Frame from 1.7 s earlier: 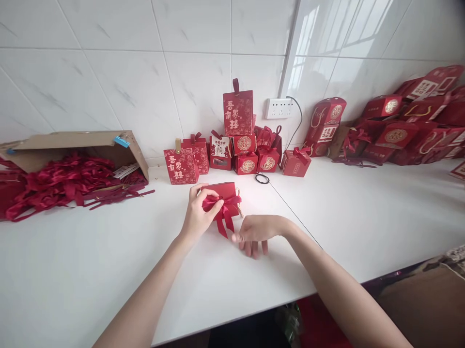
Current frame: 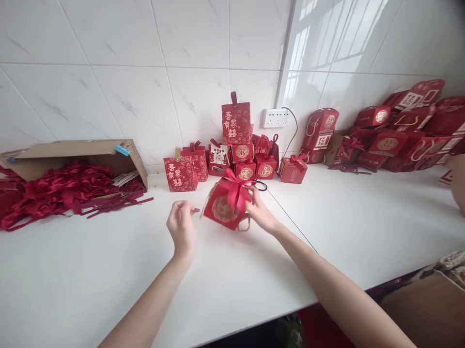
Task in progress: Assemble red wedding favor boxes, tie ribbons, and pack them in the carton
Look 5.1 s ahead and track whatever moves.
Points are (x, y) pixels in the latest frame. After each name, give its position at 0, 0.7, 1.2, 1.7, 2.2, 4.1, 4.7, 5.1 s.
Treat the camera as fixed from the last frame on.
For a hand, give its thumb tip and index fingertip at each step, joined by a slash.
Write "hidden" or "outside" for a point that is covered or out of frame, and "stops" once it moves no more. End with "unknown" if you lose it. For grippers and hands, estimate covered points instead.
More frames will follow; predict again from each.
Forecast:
red box with ribbon bow and rope handles: (227, 204) (393, 276) hidden hidden hidden hidden hidden hidden
red floral box with gold ribbon loop: (180, 174) (180, 174) (180, 174) (180, 174) (180, 174) (180, 174) (173, 179) (187, 188)
left hand: (190, 204)/(192, 213) (212, 209)/(210, 217) unknown
right hand: (238, 201)/(237, 192) (460, 255)/(387, 261) unknown

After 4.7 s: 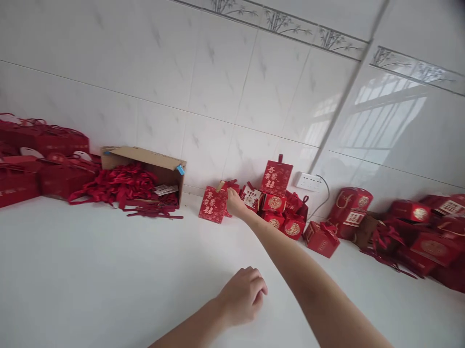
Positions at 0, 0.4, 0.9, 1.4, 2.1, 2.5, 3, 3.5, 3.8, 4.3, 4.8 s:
red floral box with gold ribbon loop: (214, 205) (230, 220) (288, 289) (294, 281) (304, 287) (302, 288) (299, 285) (292, 256) (281, 264) (285, 267) (294, 269)
left hand: (256, 293)/(265, 298) (253, 278)/(266, 278) (266, 266)/(255, 239) (266, 265)/(255, 260) (264, 261)/(270, 264) (262, 260)/(270, 259) (262, 261)/(256, 237) (267, 271)/(256, 244) (251, 243)/(248, 231) (258, 252)/(250, 240) (269, 271)/(261, 252)
right hand: (228, 203)/(224, 193) (251, 206)/(245, 204) (278, 256)/(265, 234) (281, 254)/(281, 257) (274, 265)/(274, 258) (273, 262)/(272, 260) (278, 256)/(278, 256) (296, 242)/(286, 236) (276, 244)/(263, 243) (274, 245)/(260, 248) (277, 245)/(264, 243)

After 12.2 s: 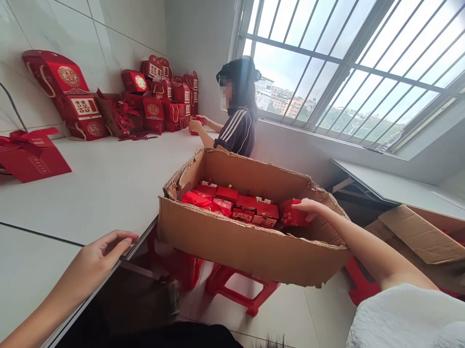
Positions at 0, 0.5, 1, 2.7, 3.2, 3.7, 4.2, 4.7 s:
red floral box with gold ribbon loop: (294, 214) (292, 184) (246, 238) hidden hidden hidden hidden hidden
right hand: (289, 207)/(296, 204) (303, 209)/(297, 199) (278, 267)/(252, 231) unknown

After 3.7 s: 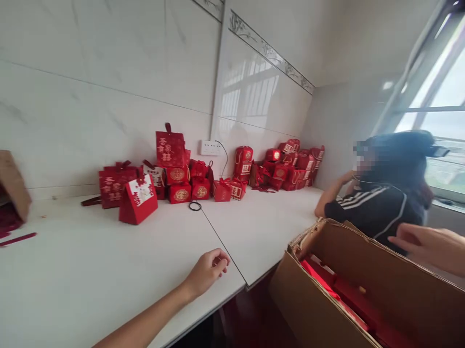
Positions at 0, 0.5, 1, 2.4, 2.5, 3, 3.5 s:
red window box with white wedding couple card: (139, 200) (139, 200) (145, 195) (141, 271) stops
left hand: (228, 261)/(228, 266) (145, 248)/(149, 251) (144, 251)/(149, 250) (135, 240)/(136, 236) (135, 238)/(136, 237) (139, 235)/(134, 234) (133, 236)/(143, 233)
right hand: (360, 221)/(386, 227) (143, 214)/(153, 207) (150, 188)/(153, 186) (149, 236)/(147, 235) stops

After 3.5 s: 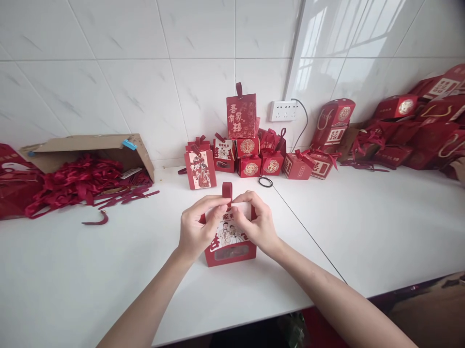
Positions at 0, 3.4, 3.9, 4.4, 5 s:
red window box with white wedding couple card: (230, 237) (230, 240) (230, 240) (230, 240) (226, 228)
right hand: (235, 208)/(235, 210) outside outside outside (227, 197)/(226, 198)

